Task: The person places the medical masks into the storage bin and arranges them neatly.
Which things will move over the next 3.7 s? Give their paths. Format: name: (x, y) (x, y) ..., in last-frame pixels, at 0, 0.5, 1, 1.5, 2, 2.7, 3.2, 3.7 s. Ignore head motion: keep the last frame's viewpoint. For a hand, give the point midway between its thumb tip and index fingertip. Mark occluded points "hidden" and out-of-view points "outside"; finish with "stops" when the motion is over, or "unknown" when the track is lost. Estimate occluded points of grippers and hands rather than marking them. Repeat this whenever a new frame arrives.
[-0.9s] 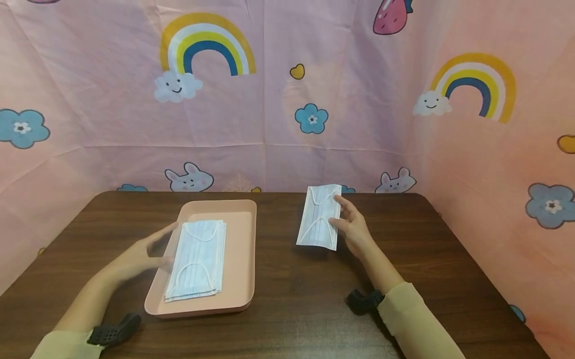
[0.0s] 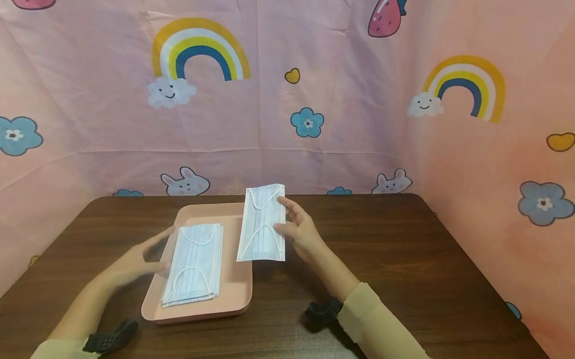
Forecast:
light blue medical mask: (262, 222) (233, 234) (210, 245) (196, 250) (192, 257) (191, 261) stops
right hand: (268, 212) (237, 222) (212, 232) (198, 235) (192, 244) (196, 252) (195, 254) (191, 249)

